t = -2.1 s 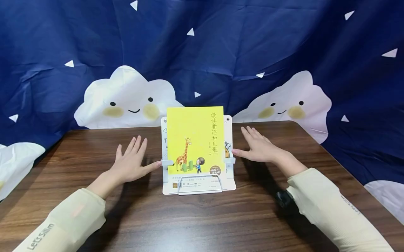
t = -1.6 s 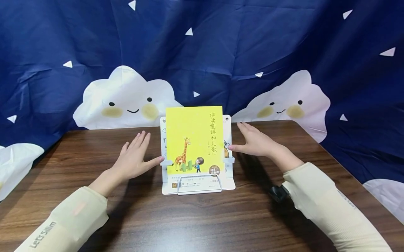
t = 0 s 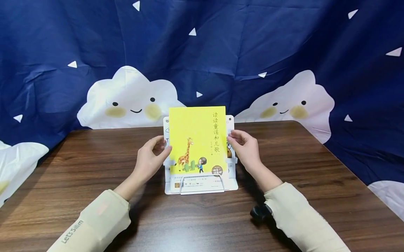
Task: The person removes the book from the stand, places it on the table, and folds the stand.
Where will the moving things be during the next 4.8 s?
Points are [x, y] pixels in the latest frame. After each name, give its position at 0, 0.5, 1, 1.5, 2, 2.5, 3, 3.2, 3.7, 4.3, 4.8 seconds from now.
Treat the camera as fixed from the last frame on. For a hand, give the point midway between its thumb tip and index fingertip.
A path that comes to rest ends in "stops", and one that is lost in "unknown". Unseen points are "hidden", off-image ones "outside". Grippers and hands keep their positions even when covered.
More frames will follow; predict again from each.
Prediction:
yellow children's book: [198, 147] [198, 147] [198, 147] [198, 147] [198, 146] [197, 144] [198, 140] [198, 138] [198, 131] [201, 123] [203, 116]
left hand: [173, 143] [175, 146] [175, 148] [175, 148] [175, 148] [175, 146] [174, 141] [175, 139] [174, 132] [175, 125] [177, 119]
right hand: [234, 135] [230, 141] [229, 142] [229, 143] [230, 143] [229, 141] [229, 137] [229, 135] [232, 127] [233, 120] [236, 114]

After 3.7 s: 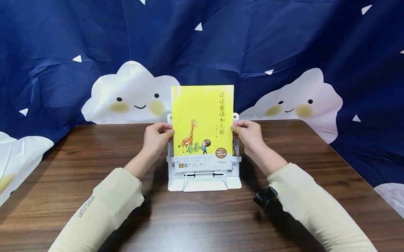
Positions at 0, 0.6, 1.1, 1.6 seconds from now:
yellow children's book: [203, 129] [205, 120] [208, 113] [214, 111]
left hand: [179, 129] [180, 122] [181, 117] [187, 113]
right hand: [237, 125] [238, 119] [242, 112] [250, 108]

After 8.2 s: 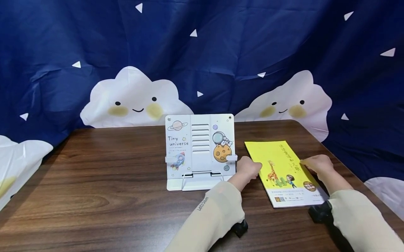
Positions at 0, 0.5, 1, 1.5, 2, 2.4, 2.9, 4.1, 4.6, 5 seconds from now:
left hand: [261, 168] [260, 167] [266, 165] [262, 156] [247, 150] [232, 145] [213, 141] [177, 145] [171, 146] [169, 147]

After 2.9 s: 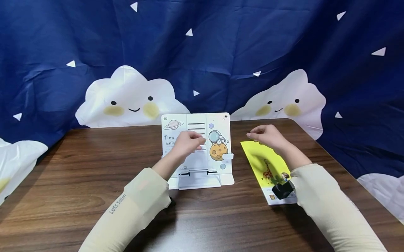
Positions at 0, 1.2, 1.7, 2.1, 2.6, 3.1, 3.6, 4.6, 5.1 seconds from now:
left hand: [209, 139] [173, 144] [167, 145] [165, 146] [169, 148] [171, 150] [171, 151] [172, 156] [172, 160]
right hand: [254, 134] [237, 142] [233, 144] [231, 146] [230, 148] [230, 149] [231, 150] [230, 146] [228, 144]

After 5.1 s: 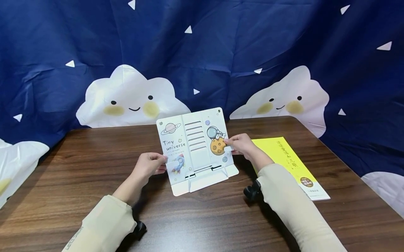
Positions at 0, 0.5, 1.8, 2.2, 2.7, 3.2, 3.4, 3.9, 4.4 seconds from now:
left hand: [172, 160] [173, 163] [178, 170] [181, 173] [185, 177] [190, 179] [192, 180] [198, 182] [202, 182]
right hand: [229, 143] [228, 140] [222, 135] [220, 134] [216, 132] [211, 131] [209, 131] [205, 131] [201, 131]

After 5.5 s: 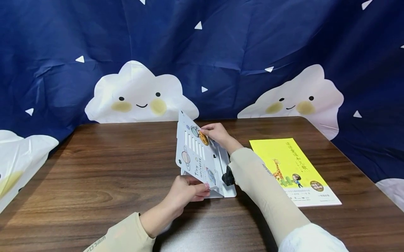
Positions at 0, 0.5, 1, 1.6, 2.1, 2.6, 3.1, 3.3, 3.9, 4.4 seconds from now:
left hand: [213, 184] [214, 184] [214, 184] [216, 185] [219, 184] [223, 185] [226, 185] [228, 185] [231, 185] [230, 191]
right hand: [205, 130] [205, 130] [206, 131] [205, 131] [203, 131] [201, 132] [200, 133] [199, 133] stops

